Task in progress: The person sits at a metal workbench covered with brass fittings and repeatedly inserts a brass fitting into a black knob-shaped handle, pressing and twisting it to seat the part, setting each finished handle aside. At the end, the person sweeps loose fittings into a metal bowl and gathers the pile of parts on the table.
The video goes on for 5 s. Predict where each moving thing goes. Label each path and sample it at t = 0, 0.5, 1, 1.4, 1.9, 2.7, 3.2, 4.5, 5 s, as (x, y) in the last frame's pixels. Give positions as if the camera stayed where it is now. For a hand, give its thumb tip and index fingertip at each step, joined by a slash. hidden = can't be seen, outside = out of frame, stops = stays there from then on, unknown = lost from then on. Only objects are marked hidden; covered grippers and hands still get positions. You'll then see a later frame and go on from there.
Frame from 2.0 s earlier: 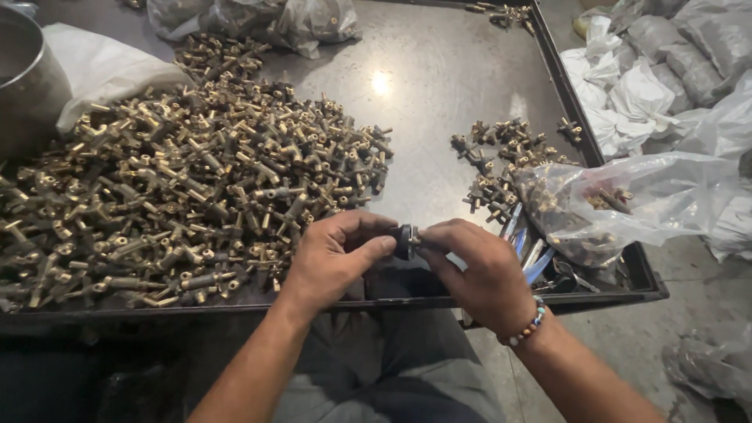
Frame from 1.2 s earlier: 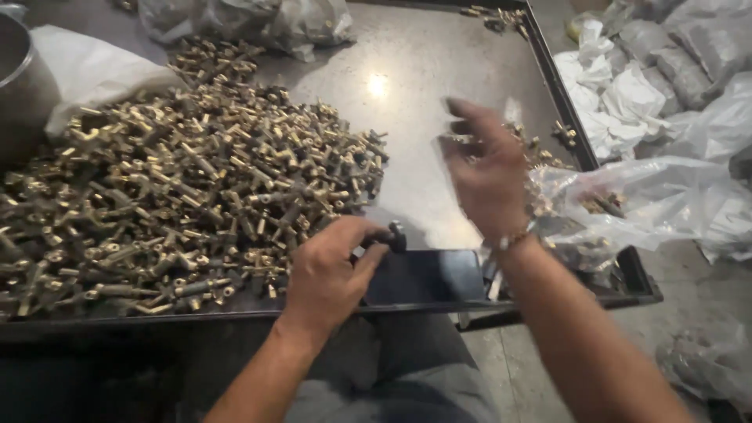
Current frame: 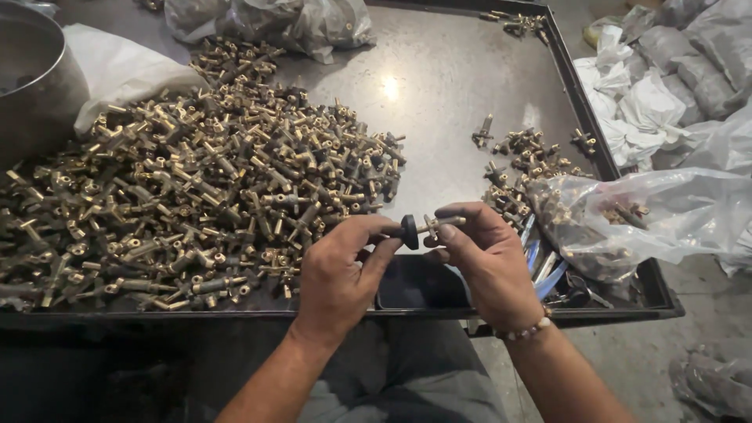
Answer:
black knob-shaped handle: (408, 231) (414, 253) (427, 259) (411, 243) (411, 252) (424, 252) (413, 247) (410, 237) (414, 238)
brass fitting: (437, 227) (434, 253) (443, 260) hidden hidden hidden hidden hidden hidden
brass fitting: hidden hidden hidden hidden (496, 168) (438, 257) (430, 251) hidden hidden
brass fitting: hidden hidden hidden hidden hidden hidden hidden (459, 197) (437, 240)
left hand: (395, 241)/(393, 226) (398, 250)/(401, 237) (408, 268)/(417, 253) (394, 253)/(398, 237) (399, 260)/(399, 248) (405, 260)/(409, 243) (397, 257)/(400, 241) (398, 248)/(394, 234) (398, 248)/(399, 233)
right hand: (446, 231)/(441, 215) (440, 269)/(438, 254) (450, 261)/(442, 257) (445, 167)/(470, 108) (492, 174)/(502, 163) (442, 248)/(429, 252) (434, 249)/(431, 250) (466, 206)/(464, 190) (451, 239)/(436, 243)

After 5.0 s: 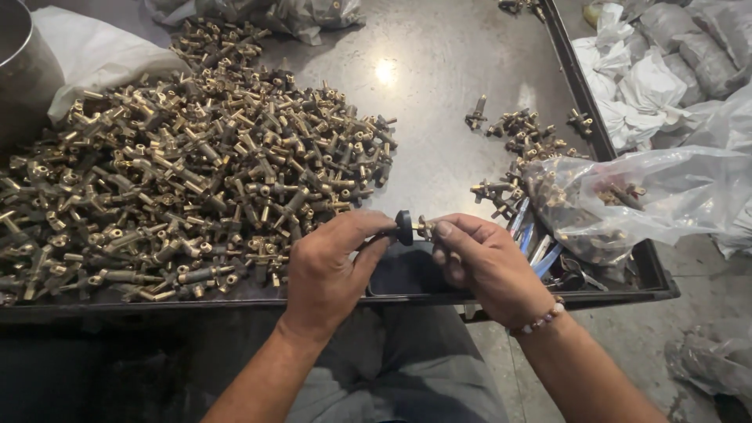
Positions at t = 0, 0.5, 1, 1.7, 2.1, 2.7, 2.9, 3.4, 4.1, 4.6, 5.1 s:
brass fitting: (429, 229) (418, 236) (460, 206) hidden hidden hidden hidden hidden hidden hidden hidden
brass fitting: (485, 192) (485, 192) (487, 190) (489, 189) (469, 208) (468, 197) (450, 220) (433, 235) (420, 238) (458, 224) hidden
right hand: (443, 228)/(429, 233) (423, 246)/(418, 229) (460, 209)/(450, 219) (493, 200)/(497, 174) (483, 190)/(486, 179) (478, 204)/(474, 188) (467, 227)/(454, 214) (449, 229)/(434, 236) (429, 244)/(422, 236) (464, 212)/(452, 233) (481, 112)/(480, 91)

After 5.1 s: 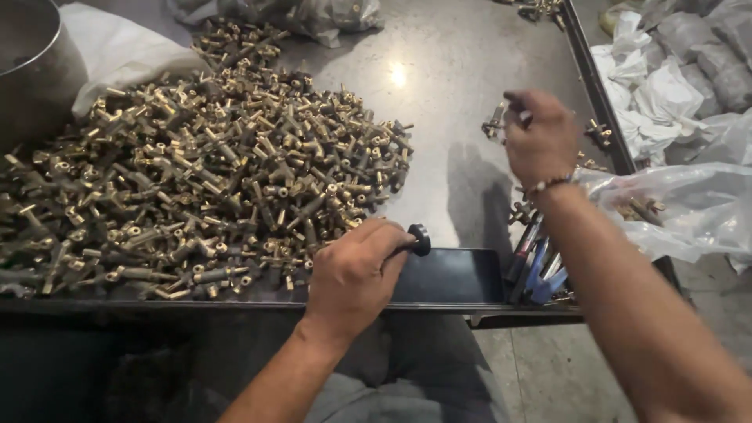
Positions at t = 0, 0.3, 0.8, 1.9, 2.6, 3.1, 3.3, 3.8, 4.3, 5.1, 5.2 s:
black knob-shaped handle: (418, 240) (414, 244) (415, 231) (412, 242) (402, 222) (410, 231) (411, 231) (414, 234) (412, 234) (415, 227) (418, 232)
brass fitting: (495, 123) (490, 127) (442, 232) (441, 245) (471, 197) hidden hidden hidden hidden hidden hidden
handful of brass fittings: hidden hidden (539, 142) (539, 142) (539, 142) (533, 141) (531, 141) (476, 173) (458, 202) (486, 184) (486, 184)
brass fitting: hidden hidden hidden hidden hidden hidden hidden hidden (436, 197) (448, 217) (446, 219)
left hand: (404, 252)/(406, 242) (401, 253)/(401, 244) (403, 241)/(400, 227) (397, 239)/(401, 228) (395, 238)/(396, 222) (399, 240)/(395, 227) (398, 240)/(393, 226) (402, 243)/(397, 230) stops
right hand: (500, 120)/(501, 99) (502, 126)/(491, 111) (452, 241)/(448, 227) (446, 252)/(438, 236) (465, 202)/(454, 209) (472, 129)/(499, 87) (530, 118)/(560, 100) (457, 170)/(466, 157) (452, 192)/(430, 181) (461, 213)/(457, 200) (459, 217)/(451, 203)

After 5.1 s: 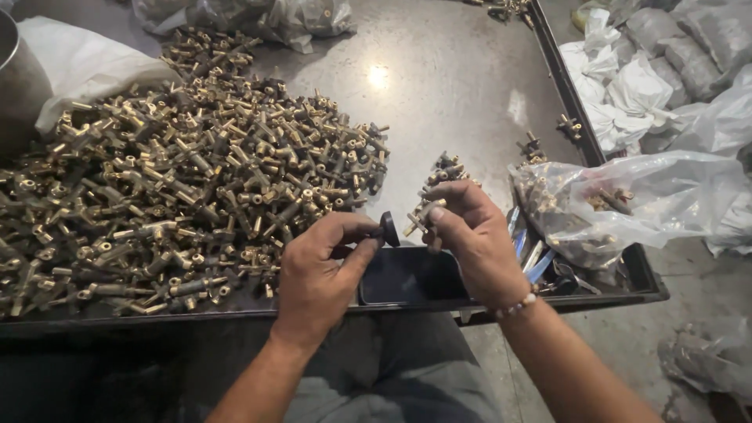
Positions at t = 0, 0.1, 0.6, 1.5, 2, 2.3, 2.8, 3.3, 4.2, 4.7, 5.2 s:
black knob-shaped handle: (388, 229) (391, 233) (395, 236) (392, 238) (382, 228) (388, 230) (385, 229) (384, 245) (368, 214) (376, 228) (380, 229)
brass fitting: (422, 217) (420, 219) (416, 238) (444, 225) hidden hidden hidden hidden hidden hidden hidden
brass fitting: hidden hidden hidden hidden hidden (432, 189) (417, 227) (404, 243) hidden hidden hidden
brass fitting: hidden hidden hidden hidden hidden hidden hidden hidden hidden (443, 177) (420, 217)
left hand: (372, 242)/(371, 229) (375, 244)/(374, 231) (378, 246)/(377, 231) (381, 253)/(383, 237) (371, 236)/(371, 215) (372, 238)/(372, 222) (371, 239)/(371, 224) (370, 241)/(374, 226) (358, 226)/(354, 212) (365, 239)/(360, 225) (368, 242)/(367, 229)
right hand: (434, 212)/(430, 200) (433, 217)/(425, 203) (428, 239)/(422, 225) (449, 227)/(443, 225) (432, 210)/(416, 201) (424, 204)/(427, 198) (431, 228)/(427, 219) (420, 255)/(419, 240) (399, 169)/(403, 119) (442, 180)/(442, 170) (433, 217)/(432, 206)

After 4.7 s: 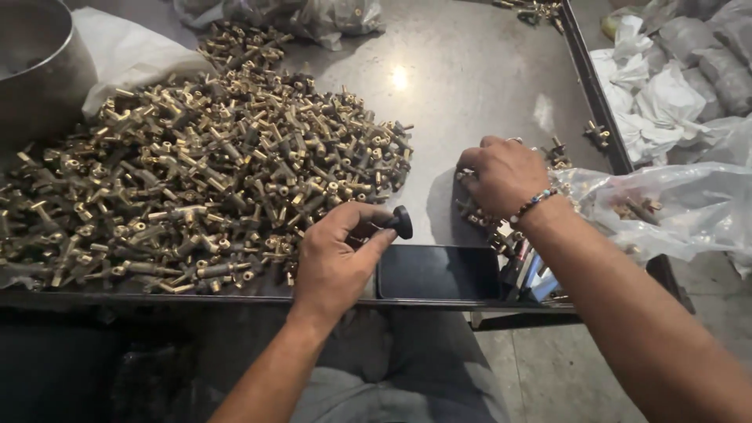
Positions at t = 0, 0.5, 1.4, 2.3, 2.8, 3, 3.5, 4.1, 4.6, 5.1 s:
black knob-shaped handle: (401, 222) (406, 224) (410, 238) (404, 223) (407, 232) (409, 233) (412, 237) (413, 241) (418, 242) (422, 240)
brass fitting: (466, 176) (444, 214) (431, 237) hidden hidden hidden hidden hidden hidden hidden
brass fitting: hidden (475, 166) (475, 166) (475, 166) (471, 166) (473, 151) hidden hidden hidden hidden
brass fitting: hidden hidden hidden hidden hidden hidden hidden hidden (509, 180) (499, 165)
left hand: (389, 232)/(386, 218) (393, 235)/(392, 222) (392, 241)/(400, 223) (390, 233)/(388, 218) (393, 243)/(393, 228) (393, 243)/(390, 229) (399, 247)/(397, 232) (402, 248)/(399, 235) stops
right hand: (466, 179)/(466, 170) (458, 215)/(456, 204) (444, 249)/(443, 235) (461, 124)/(470, 81) (469, 172)/(470, 153) (468, 161)/(474, 149) (464, 174)/(459, 162) (503, 155)/(497, 143) (497, 183)/(495, 176) (495, 169)/(504, 153)

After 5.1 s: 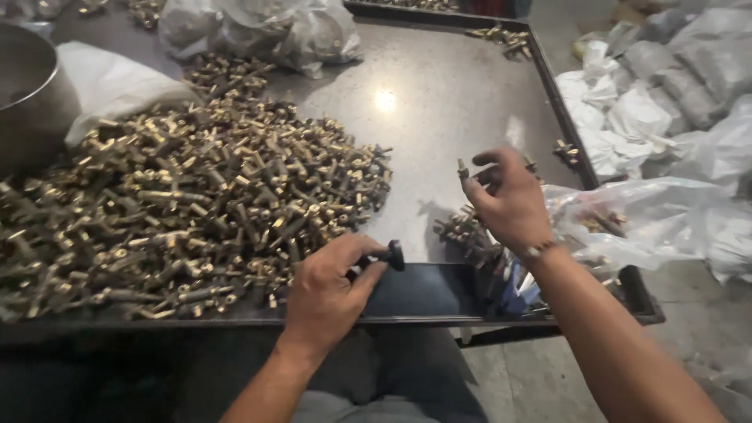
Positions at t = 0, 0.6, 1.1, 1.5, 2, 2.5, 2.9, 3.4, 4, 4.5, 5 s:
brass fitting: (469, 180) (414, 251) (409, 259) (409, 261) hidden hidden hidden hidden hidden hidden hidden
brass fitting: hidden (475, 211) (475, 211) (475, 211) (478, 209) (480, 208) (455, 205) (422, 243) (408, 261) (430, 245) hidden
right hand: (465, 184)/(473, 168) (425, 248)/(415, 260) (412, 268)/(407, 258) (415, 256)/(412, 272) (404, 168)/(393, 131) (487, 223)/(486, 200) (461, 216)/(459, 200) (434, 241)/(421, 251) (413, 265)/(407, 253) (440, 233)/(434, 261) (441, 192)/(443, 169)

